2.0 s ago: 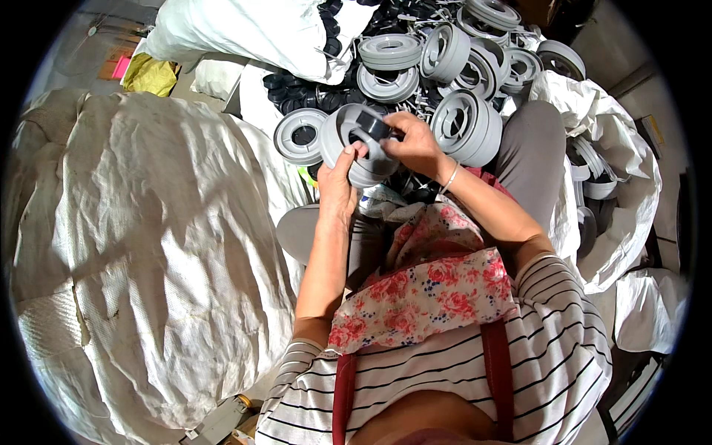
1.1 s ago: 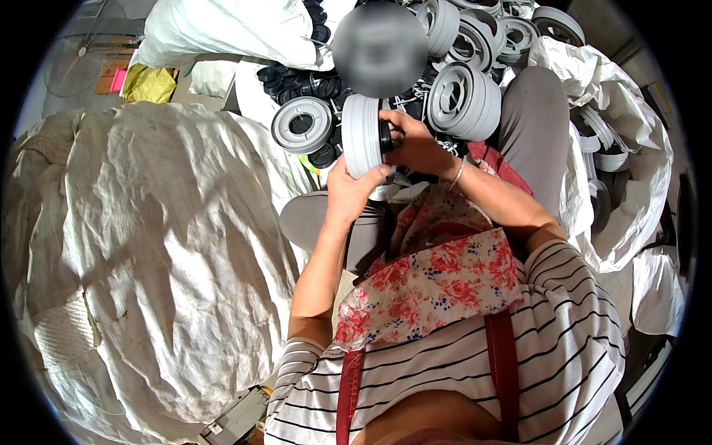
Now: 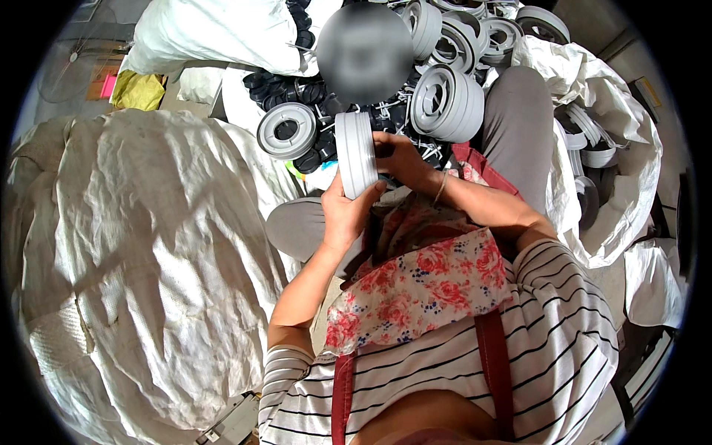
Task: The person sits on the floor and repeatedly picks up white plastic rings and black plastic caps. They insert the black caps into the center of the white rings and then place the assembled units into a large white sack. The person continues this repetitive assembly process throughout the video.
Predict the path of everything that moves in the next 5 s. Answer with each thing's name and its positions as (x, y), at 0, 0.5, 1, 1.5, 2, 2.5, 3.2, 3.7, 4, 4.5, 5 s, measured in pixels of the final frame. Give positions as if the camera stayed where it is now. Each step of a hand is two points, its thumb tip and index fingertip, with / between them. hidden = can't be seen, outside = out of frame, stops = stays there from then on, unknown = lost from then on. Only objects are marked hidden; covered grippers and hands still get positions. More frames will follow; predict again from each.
white plastic ring: (356, 155) (352, 150) (367, 144) (365, 135) (374, 123) (374, 136) (367, 136) (298, 98) stops
black plastic cap: (379, 151) (374, 147) hidden hidden hidden hidden hidden (298, 95) stops
white plastic ring: (438, 100) (438, 100) (438, 100) (438, 100) (438, 100) (438, 100) (438, 100) (420, 121) (355, 138) (313, 146) (341, 147)
black plastic cap: hidden hidden hidden hidden hidden hidden hidden hidden hidden (376, 96) (355, 144)
white plastic ring: (467, 109) (467, 109) (467, 109) (467, 109) (467, 109) (467, 109) (467, 109) (437, 148) (385, 157) stops
left hand: (381, 185)/(371, 170) (367, 178)/(361, 169) (361, 200)/(341, 148) (333, 151)/(345, 135) (354, 133)/(360, 122) (364, 192)/(357, 149) (359, 184)/(342, 142) (400, 182)/(394, 134) (381, 173)/(363, 149) (306, 153)/(321, 147) (331, 155)/(339, 147)
right hand: (366, 164)/(359, 145) (366, 160)/(365, 146) (376, 136)/(360, 132) (373, 138)/(366, 124) (381, 129)/(373, 116) (379, 129)/(362, 131) (372, 117)/(363, 133) (430, 107)/(434, 89) (378, 97)/(389, 90) (367, 109)/(377, 98) (364, 156)/(348, 125)

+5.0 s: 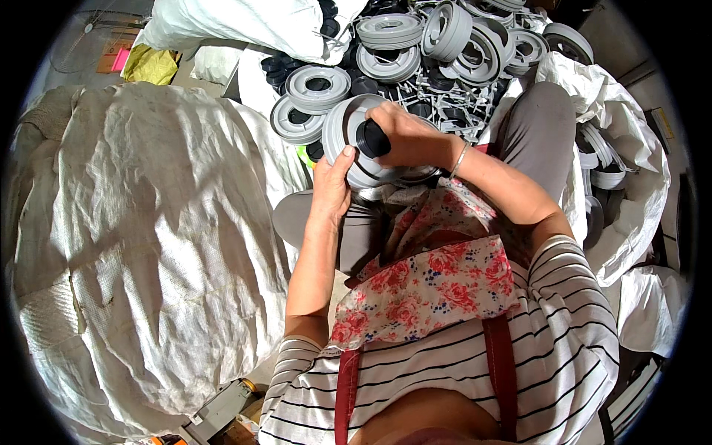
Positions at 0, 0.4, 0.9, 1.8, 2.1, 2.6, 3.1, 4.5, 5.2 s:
white plastic ring: (362, 140) (361, 134) (366, 135) (327, 139) stops
black plastic cap: (373, 138) (381, 131) (365, 135) (335, 142) stops
white plastic ring: (412, 169) (412, 169) (412, 169) (377, 130) (371, 131) (373, 135) (379, 130) (427, 138) (427, 138)
black plastic cap: hidden hidden hidden hidden (399, 83) (382, 134) hidden hidden hidden
white plastic ring: hidden hidden hidden hidden hidden hidden hidden (404, 99) (330, 125)
left hand: (349, 147)/(356, 139) (374, 166)/(364, 147) (365, 189)/(354, 141) (385, 153)/(383, 143) (357, 136)/(366, 131) (362, 145)/(367, 134) (391, 173)/(379, 146) (374, 154)/(353, 133) (311, 135)/(317, 127)
right hand: (381, 151)/(369, 119) (378, 139)/(369, 126) (380, 128)/(365, 128) (440, 85)/(423, 68) (403, 99)/(407, 71) (394, 147)/(375, 116) (381, 114)/(370, 124) (430, 78)/(426, 70) (373, 98)/(358, 85)

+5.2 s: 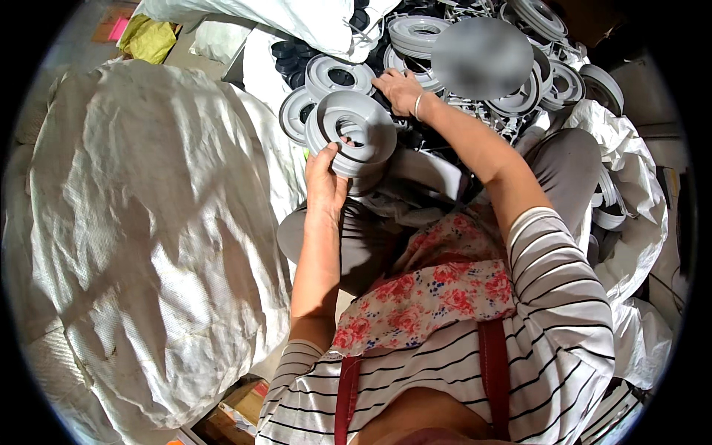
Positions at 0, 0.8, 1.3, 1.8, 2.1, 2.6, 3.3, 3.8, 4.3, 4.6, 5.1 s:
white plastic ring: (350, 132) (390, 149) (394, 136) (397, 130) (401, 130) (395, 144) (417, 202) stops
black plastic cap: hidden (400, 146) (412, 136) (418, 129) (420, 130) (415, 137) (416, 196) stops
white plastic ring: (417, 34) (417, 34) (417, 34) (417, 34) (417, 34) hidden hidden (347, 109) (378, 119) (385, 137) (383, 132)
black plastic cap: hidden hidden hidden hidden hidden hidden hidden hidden (394, 117) (403, 142) (407, 133)
left hand: (330, 143)/(335, 132) (395, 175)/(391, 151) (422, 187)/(408, 159) (398, 192)/(390, 152) (392, 185)/(383, 142) (403, 185)/(394, 143) (383, 142)/(380, 124) (335, 126)/(329, 111) (377, 137)/(379, 120) (385, 156)/(385, 136) (411, 172)/(401, 148)
right hand: (395, 103)/(381, 85) (416, 162)/(401, 127) (414, 167)/(410, 117) (416, 151)/(413, 108) (414, 156)/(417, 108) (412, 150)/(408, 129) (416, 50)/(415, 23) (407, 108)/(404, 102) (402, 143)/(400, 120) (418, 160)/(398, 120) (412, 155)/(402, 127)

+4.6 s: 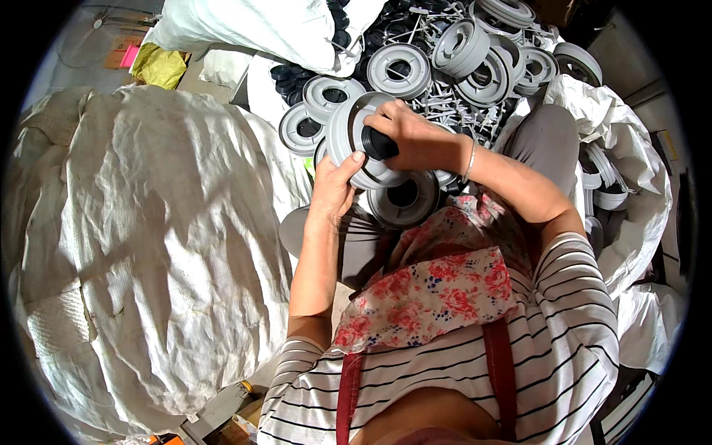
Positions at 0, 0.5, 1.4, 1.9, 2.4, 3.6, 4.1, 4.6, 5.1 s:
white plastic ring: (366, 140) (363, 136) (385, 137) (397, 175) stops
black plastic cap: (379, 141) (382, 133) (388, 152) (391, 162) stops
white plastic ring: (398, 71) (398, 71) (398, 71) (388, 65) (334, 108) (363, 131) (377, 123) (379, 118) (414, 118)
black plastic cap: hidden hidden hidden hidden hidden (373, 130) (361, 119) (369, 118) hidden
white plastic ring: (461, 48) (461, 48) (461, 48) (461, 48) (461, 48) (461, 48) (461, 48) (461, 48) (374, 80)
left hand: (359, 152)/(362, 137) (382, 164)/(374, 145) (380, 188)/(373, 149) (367, 151)/(359, 136) (318, 118)/(323, 115) (347, 137)/(355, 126) (381, 185)/(365, 132) (386, 172)/(379, 139) (339, 105)/(342, 90)
right hand: (394, 155)/(368, 121) (385, 150)/(374, 127) (389, 118)/(381, 131) (387, 87)/(385, 70) (372, 66)/(371, 48) (383, 149)/(363, 110) (392, 103)/(371, 109) (410, 82)/(408, 75) (383, 25)/(378, 49)

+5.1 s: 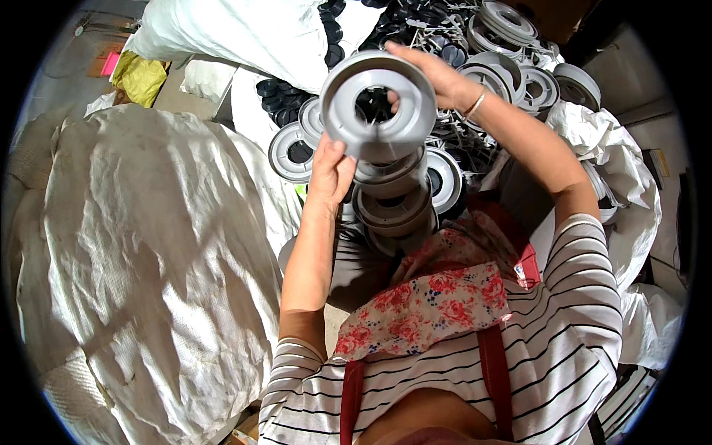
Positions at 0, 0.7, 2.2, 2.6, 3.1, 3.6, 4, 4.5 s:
white plastic ring: (377, 106) (359, 120) (418, 146) (387, 153) (400, 148) stops
black plastic cap: hidden (368, 106) (396, 136) (378, 149) hidden hidden hidden hidden
white plastic ring: (485, 87) (485, 87) (485, 87) (479, 93) (382, 74) (398, 87) (427, 129) (439, 142)
black plastic cap: hidden hidden hidden hidden hidden (403, 85) (416, 123) (425, 134)
left hand: (342, 136)/(341, 115) (333, 129)/(340, 119) (401, 202)/(396, 161) (400, 182)/(390, 145) (394, 117)/(366, 89) (376, 92)/(381, 85) (406, 130)/(411, 120) (434, 146)/(428, 127)
right hand: (392, 47)/(383, 71) (372, 88)/(371, 82) (419, 119)/(405, 123) (481, 84)/(490, 69) (458, 56)/(453, 46) (417, 78)/(418, 70) (438, 152)/(422, 101) (450, 162)/(431, 116)

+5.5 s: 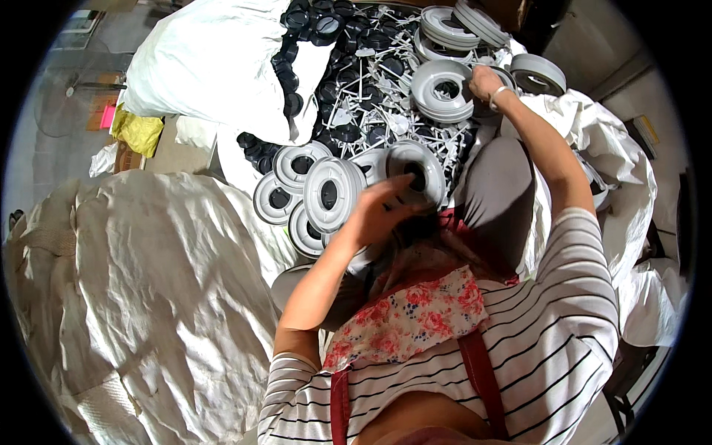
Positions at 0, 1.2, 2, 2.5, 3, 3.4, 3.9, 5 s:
white plastic ring: (443, 90) (334, 137) (354, 154) (383, 143) (425, 189) stops
black plastic cap: hidden (374, 88) (373, 153) (368, 143) (427, 187) stops
white plastic ring: (448, 29) (448, 29) (448, 29) (448, 29) (444, 29) (325, 108) (257, 168) (328, 183)
black plastic cap: hidden hidden hidden hidden hidden hidden (326, 119) (342, 166)
left hand: (408, 211)/(406, 176) (334, 146)/(328, 136) (364, 188)/(359, 165) (388, 210)/(376, 172) (379, 202)/(377, 176) (297, 141)/(303, 125) (268, 174)/(262, 162) (322, 190)/(325, 172)
right hand: (468, 79)/(474, 79) (385, 77)/(376, 66) (375, 177)/(362, 136) (387, 123)/(372, 134) (451, 48)/(449, 31) (341, 48)/(329, 73) (330, 127)/(335, 122) (356, 183)/(327, 145)

